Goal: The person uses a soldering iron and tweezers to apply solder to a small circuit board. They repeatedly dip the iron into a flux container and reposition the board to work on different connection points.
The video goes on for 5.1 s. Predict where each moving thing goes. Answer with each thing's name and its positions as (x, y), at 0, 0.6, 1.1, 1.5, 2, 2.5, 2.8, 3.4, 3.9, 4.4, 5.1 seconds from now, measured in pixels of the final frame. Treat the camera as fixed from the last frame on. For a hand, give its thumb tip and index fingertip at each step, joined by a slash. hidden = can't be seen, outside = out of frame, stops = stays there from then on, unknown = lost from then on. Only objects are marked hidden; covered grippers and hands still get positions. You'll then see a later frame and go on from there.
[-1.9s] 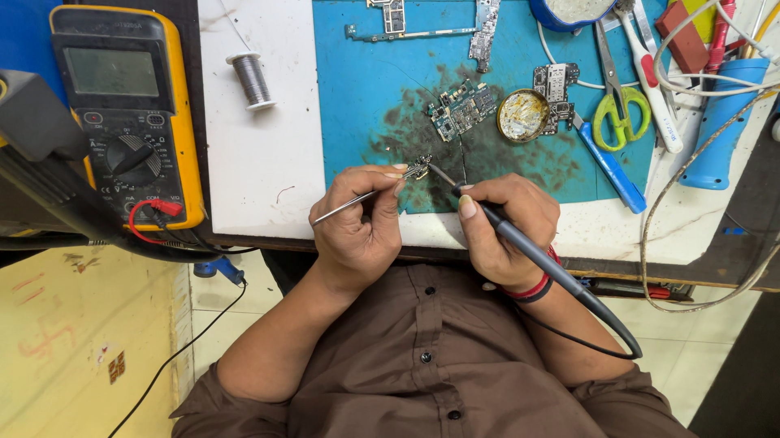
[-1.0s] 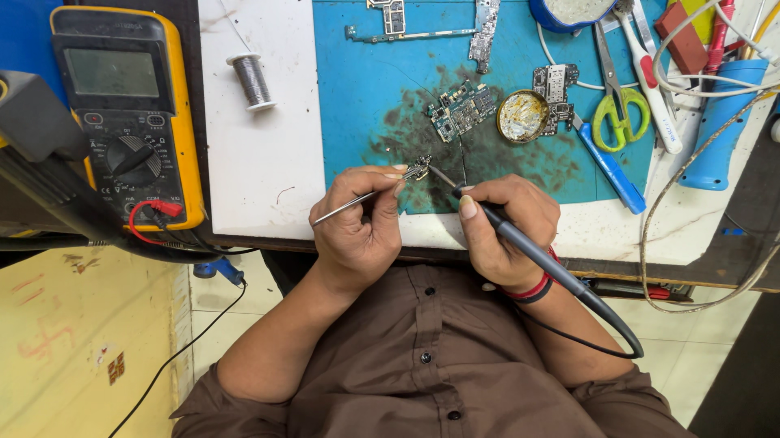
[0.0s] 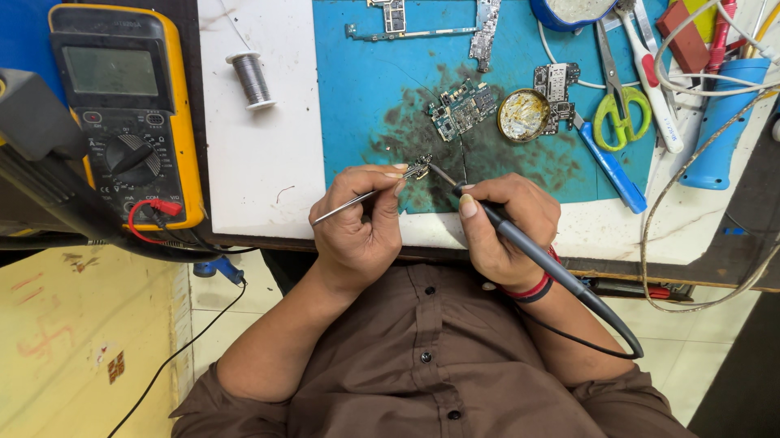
grey soldering iron: (522, 241) (521, 241) (521, 241) (510, 239) (441, 196) (455, 205) (451, 205) (496, 210) (527, 227) stops
metal tweezers: (362, 197) (362, 197) (362, 197) (347, 193) (317, 173) (319, 180) (328, 178) (318, 170) (345, 178) stops
left hand: (398, 179)/(387, 177) (398, 180)/(387, 177) (397, 181)/(387, 176) (382, 185)/(363, 176) (342, 166)/(321, 156) (352, 173)/(338, 155) (355, 167)/(343, 150) (359, 161)/(349, 145) (383, 168)/(374, 161) stops
right hand: (465, 196)/(474, 195) (465, 196)/(473, 196) (466, 196)/(473, 196) (464, 189)/(467, 170) (408, 178)/(424, 135) (432, 178)/(434, 146) (428, 178)/(427, 147) (461, 168)/(482, 140) (465, 187)/(468, 186) (460, 186)/(465, 185) (459, 186)/(464, 184)

